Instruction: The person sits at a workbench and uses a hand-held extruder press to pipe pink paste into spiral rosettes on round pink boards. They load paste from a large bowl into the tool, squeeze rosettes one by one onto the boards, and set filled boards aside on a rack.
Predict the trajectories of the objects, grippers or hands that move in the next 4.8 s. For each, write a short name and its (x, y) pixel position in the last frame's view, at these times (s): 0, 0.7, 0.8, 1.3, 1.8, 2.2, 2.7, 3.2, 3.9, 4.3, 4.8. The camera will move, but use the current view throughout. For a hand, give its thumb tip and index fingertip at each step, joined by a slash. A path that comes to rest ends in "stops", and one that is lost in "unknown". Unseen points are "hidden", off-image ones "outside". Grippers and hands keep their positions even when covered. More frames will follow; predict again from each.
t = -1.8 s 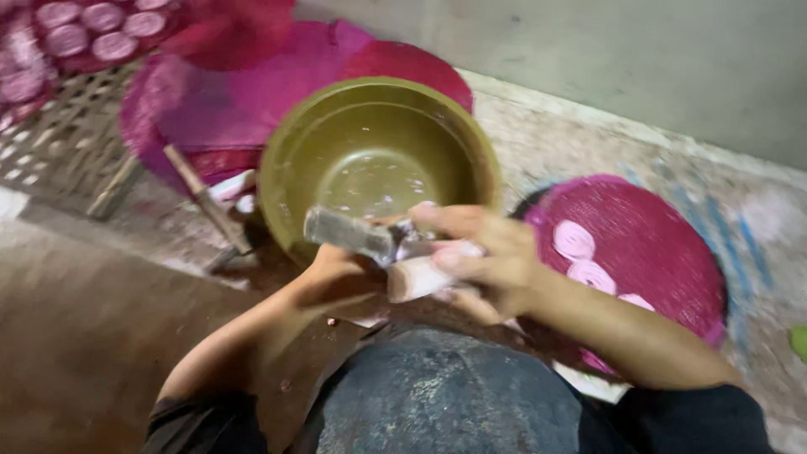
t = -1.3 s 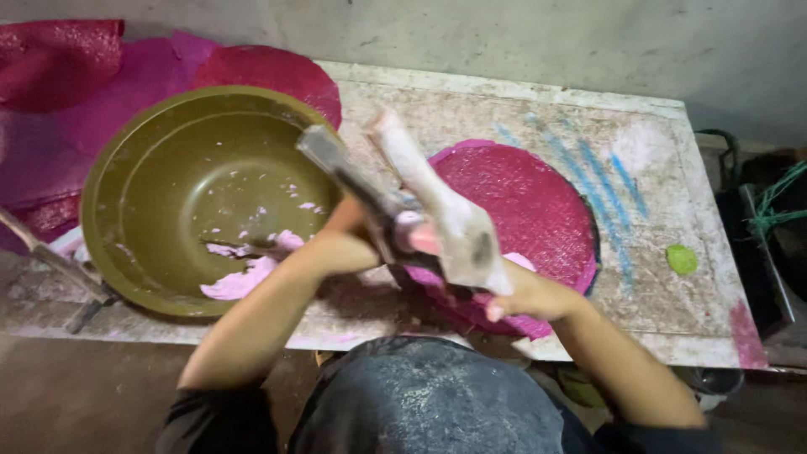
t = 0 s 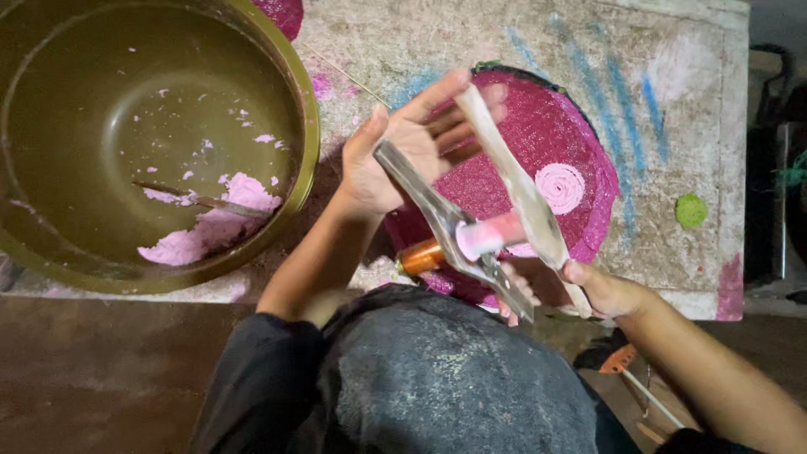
dark-handled extruder barrel with copper tube: (462, 242) (474, 203) (483, 189) (489, 177) (495, 175) (485, 196) (457, 190) (510, 177) (515, 157) (562, 181) (587, 186)
wooden-handled white plunger: (536, 221) (527, 185) (537, 170) (546, 154) (552, 150) (541, 173) (508, 169) (567, 168) (568, 159) (629, 191) (653, 203)
left hand: (373, 117)/(453, 81) (394, 98)/(417, 94) (398, 83)/(426, 74) (396, 52)/(429, 42) (399, 48)/(436, 37) (391, 67)/(426, 63) (360, 55)/(395, 57) (441, 45)/(496, 42) (445, 159)/(450, 143) (416, 177)/(421, 171) (411, 177)/(428, 168)
right hand: (575, 263)/(498, 276) (569, 221)/(531, 230) (577, 212)/(541, 215) (589, 201)/(553, 217) (591, 193)/(567, 218) (583, 215)/(556, 250) (549, 213)/(528, 254) (603, 217)/(563, 208) (587, 200)/(549, 202) (634, 252)/(575, 206) (656, 264)/(582, 229)

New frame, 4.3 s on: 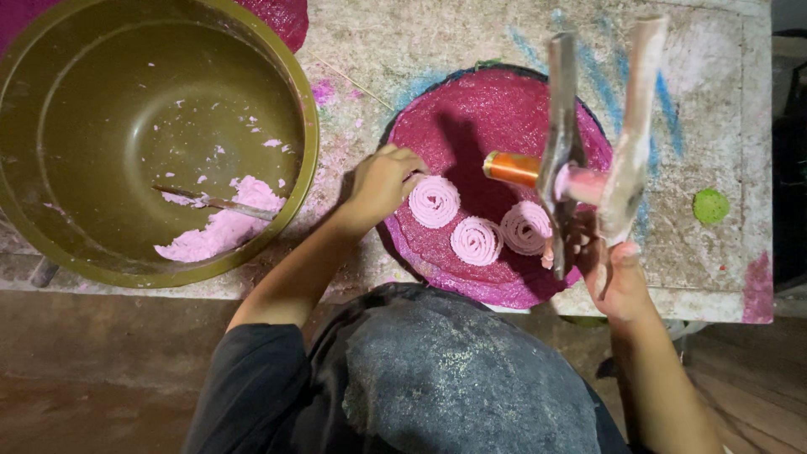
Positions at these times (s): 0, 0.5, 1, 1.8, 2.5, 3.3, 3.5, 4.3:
dark-handled extruder barrel with copper tube: (557, 179) (585, 184) (608, 192) (483, 189) (447, 159) (454, 147) (476, 139) (527, 130)
wooden-handled white plunger: (625, 187) (652, 199) (681, 210) (532, 178) (475, 140) (488, 133) (518, 124) (586, 120)
left hand: (417, 178)/(422, 172) (412, 179)/(429, 169) (235, 146)/(243, 123) (390, 137)/(389, 99) (330, 58)/(365, 70) (342, 45)/(401, 42) (419, 114)/(445, 125) (284, 154)/(273, 117)
right hand: (629, 248)/(574, 204) (654, 261)/(582, 227) (672, 272)/(597, 232) (569, 218)/(531, 239) (503, 160)/(505, 175) (527, 157)/(515, 169) (548, 153)/(530, 177) (613, 153)/(562, 140)

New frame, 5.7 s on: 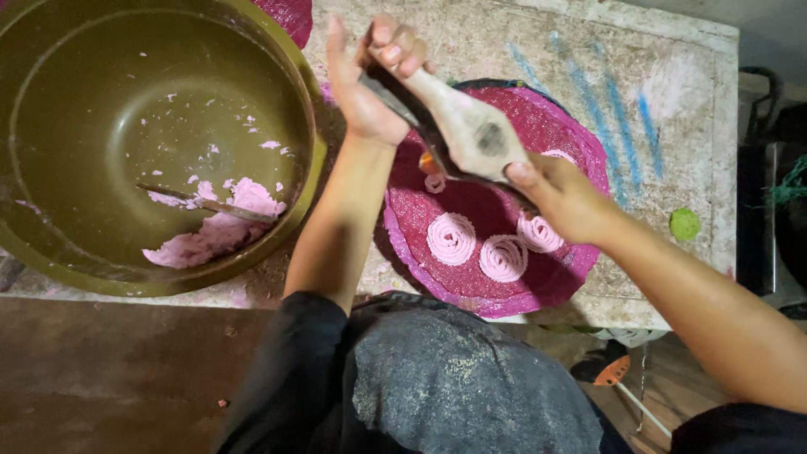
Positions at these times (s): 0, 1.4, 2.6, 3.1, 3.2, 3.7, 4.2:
dark-handled extruder barrel with copper tube: (451, 154) (448, 179) (508, 169) (521, 187) (519, 184) (579, 180) (580, 192)
wooden-handled white plunger: (483, 139) (474, 156) (537, 152) (554, 180) (550, 177) (615, 183) (611, 198)
pink paste rosette: (435, 183) (435, 183) (435, 183) (435, 183) (435, 183) (459, 194) (437, 184)
left hand: (332, 25)/(378, 46) (340, 53)/(375, 74) (431, 36)/(456, 61) (461, 207)/(463, 184) (468, 214)/(465, 199) (481, 158)/(487, 164) (456, 125)/(460, 129)
right hand: (514, 167)/(509, 176) (509, 181)/(506, 215) (565, 184)/(557, 200) (586, 212)/(559, 237) (584, 210)/(557, 233) (641, 225)/(583, 224) (628, 241)/(578, 222)

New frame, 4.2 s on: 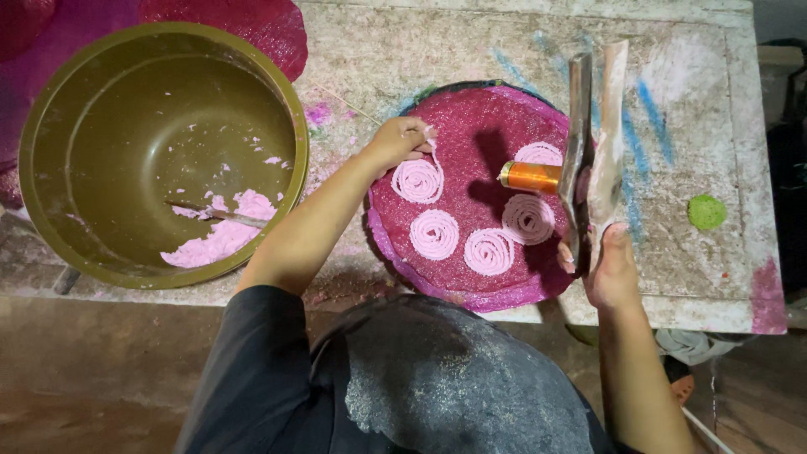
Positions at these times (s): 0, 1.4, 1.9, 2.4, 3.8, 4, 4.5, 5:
dark-handled extruder barrel with copper tube: (574, 179) (604, 202) (623, 187) (375, 148) (102, 239) (114, 246) (133, 251) (133, 255)
wooden-handled white plunger: (607, 183) (639, 205) (656, 186) (391, 130) (67, 156) (76, 167) (97, 171) (98, 177)
thin metal knife: (219, 213) (219, 213) (219, 213) (219, 213) (211, 203) (224, 179) (258, 158) (252, 157)
pink paste rosette: (417, 179) (426, 178) (367, 159) hidden hidden hidden hidden hidden
left hand: (442, 125)/(449, 129) (427, 185)/(435, 175) (385, 162)/(400, 136) (232, 236)/(192, 174) (139, 223)/(113, 207) (147, 226)/(100, 206) (161, 219)/(119, 208) (157, 218)/(105, 204)
right hand: (626, 225)/(578, 212) (650, 262)/(593, 232) (664, 252)/(608, 244) (411, 196)/(421, 194) (265, 222)/(254, 188) (263, 171)/(277, 163) (316, 134)/(313, 131) (308, 143)/(304, 137)

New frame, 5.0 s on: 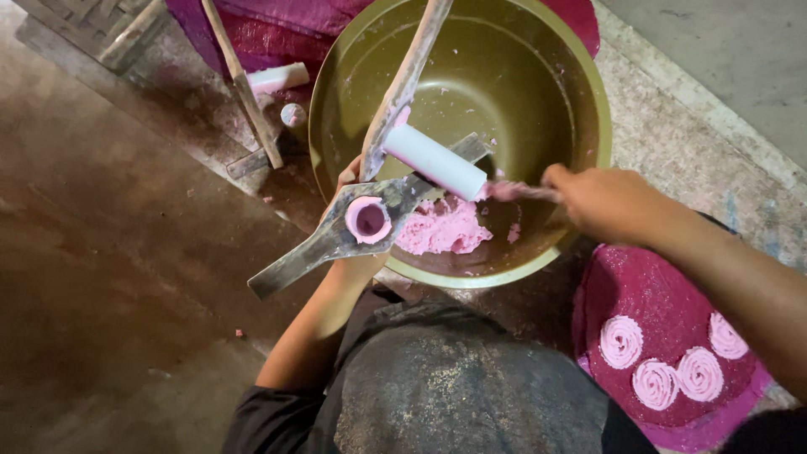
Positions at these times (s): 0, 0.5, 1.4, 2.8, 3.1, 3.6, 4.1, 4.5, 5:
dark-handled extruder barrel with copper tube: (368, 219) (375, 214) (455, 197) (448, 171) (403, 161) (392, 137) (312, 73) (509, 244) (635, 418)
wooden-handled white plunger: (387, 129) (390, 123) (508, 138) (505, 114) (453, 101) (430, 72) outside (709, 264) outside
thin metal knife: (523, 192) (464, 224) (499, 194) (475, 173) (485, 180) (473, 168) (432, 182) (426, 190) (426, 190)
left hand: (412, 198)/(374, 156) (412, 190)/(389, 163) (461, 215)/(457, 142) (459, 180)/(454, 117) (420, 176)/(423, 123) (392, 153)/(391, 128) (346, 88)/(340, 49) (518, 295)/(536, 267) outside/(659, 420)
right hand: (564, 202)/(551, 187) (485, 231)/(465, 219) (534, 221)/(530, 209) (520, 201)/(519, 196) (576, 232)/(558, 190) (544, 222)/(530, 182) (479, 234)/(462, 187) (752, 321)/(674, 177) outside

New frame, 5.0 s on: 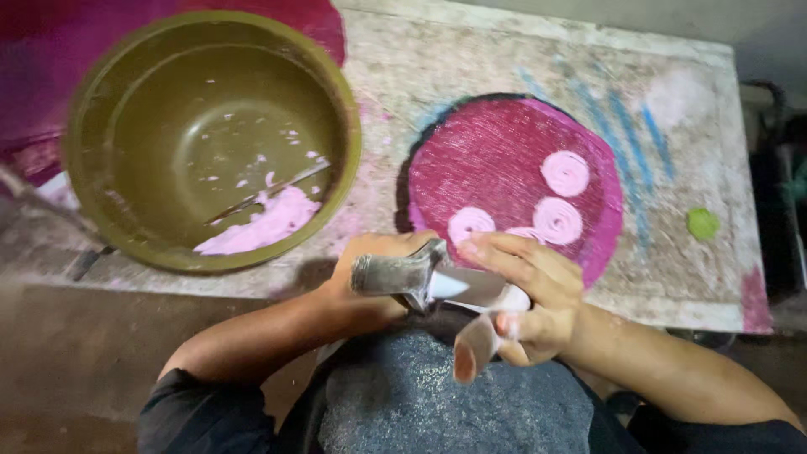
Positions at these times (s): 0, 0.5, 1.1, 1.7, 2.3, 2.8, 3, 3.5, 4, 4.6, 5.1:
dark-handled extruder barrel with copper tube: (422, 275) (538, 212) (532, 229) (478, 172) (484, 167) (487, 162) (511, 149) (505, 169) (486, 136) (473, 134) (518, 143)
wooden-handled white plunger: (502, 309) (633, 232) (619, 200) (518, 155) (529, 145) (531, 138) (555, 123) (548, 142) (528, 113) (513, 118) (573, 140)
left hand: (441, 305)/(445, 266) (526, 257)/(567, 180) (486, 145)/(546, 76) (410, 93)/(426, 81) (402, 71)/(427, 66) (405, 58)/(433, 54) (430, 51)/(458, 44) (428, 69)/(455, 65) (404, 26)/(447, 18) (450, 152)/(454, 135) (433, 198)/(436, 188)
right hand: (473, 320)/(489, 310) (655, 322)/(572, 233) (658, 243)/(585, 243) (560, 187)/(536, 223) (573, 181)/(547, 223) (574, 177)/(547, 220) (592, 163)/(563, 196) (587, 181)/(561, 219) (563, 156)/(540, 182) (550, 148)/(527, 169) (601, 178)/(546, 187)

